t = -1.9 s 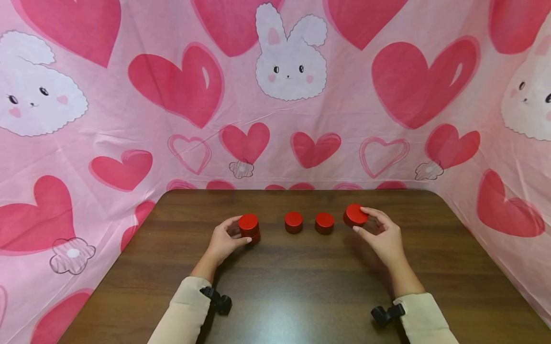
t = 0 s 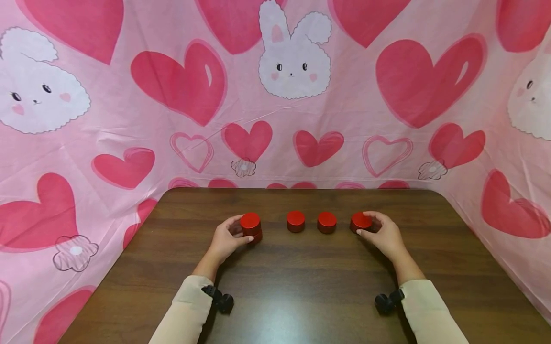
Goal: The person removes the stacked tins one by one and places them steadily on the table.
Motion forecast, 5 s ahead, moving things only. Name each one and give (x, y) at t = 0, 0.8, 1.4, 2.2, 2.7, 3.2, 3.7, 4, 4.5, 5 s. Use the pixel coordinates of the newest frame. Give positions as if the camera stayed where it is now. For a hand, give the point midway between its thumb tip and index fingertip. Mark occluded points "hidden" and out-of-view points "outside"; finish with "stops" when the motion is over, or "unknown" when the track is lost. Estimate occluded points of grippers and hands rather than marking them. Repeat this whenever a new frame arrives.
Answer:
right hand: (364, 224) (357, 215) (333, 217) (309, 218) (293, 218) (277, 221) (268, 224) (261, 226) (253, 226) (252, 227)

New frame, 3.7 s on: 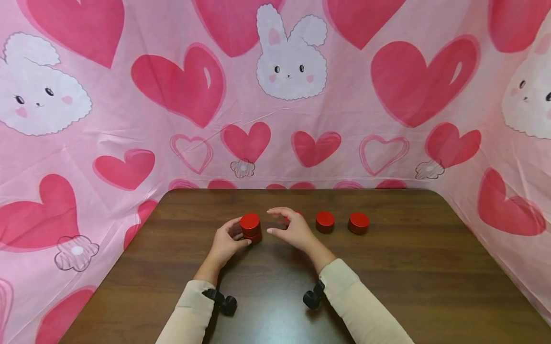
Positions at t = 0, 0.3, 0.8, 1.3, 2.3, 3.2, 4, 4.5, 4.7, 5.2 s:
round red tin: (250, 224) (250, 224) (250, 225) (252, 224) (262, 222) (275, 221) (294, 220) (304, 222) (307, 222) (315, 221)
right hand: (267, 223) (260, 226) (252, 226) (251, 226) (263, 225) (276, 224) (295, 224) (306, 226) (309, 226) (317, 226)

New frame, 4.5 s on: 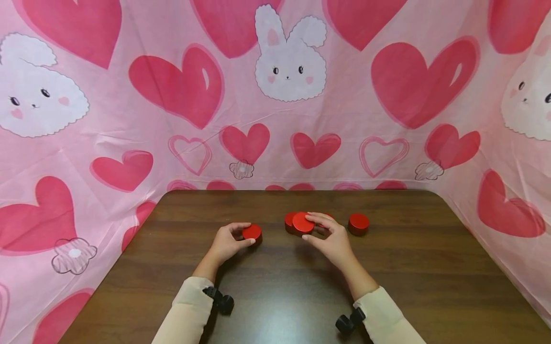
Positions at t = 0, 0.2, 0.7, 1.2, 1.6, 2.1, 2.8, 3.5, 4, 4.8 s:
round red tin: (303, 224) (306, 224) (314, 223) (322, 222) (328, 221) (338, 220) (353, 221) (370, 221) (381, 220) (387, 219)
right hand: (305, 228) (308, 228) (316, 228) (324, 228) (332, 227) (342, 225) (359, 227) (375, 226) (387, 226) (392, 223)

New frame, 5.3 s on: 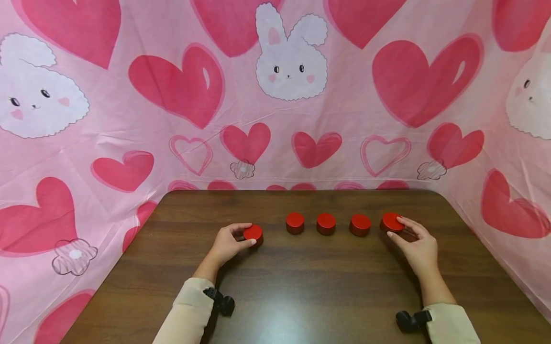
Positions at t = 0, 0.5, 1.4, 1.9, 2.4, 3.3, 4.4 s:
round red tin: (253, 234) (253, 234) (253, 235) (253, 235) (254, 235) (263, 227) (264, 223)
left hand: (253, 235) (253, 235) (253, 235) (253, 234) (254, 234) (264, 227) (264, 223)

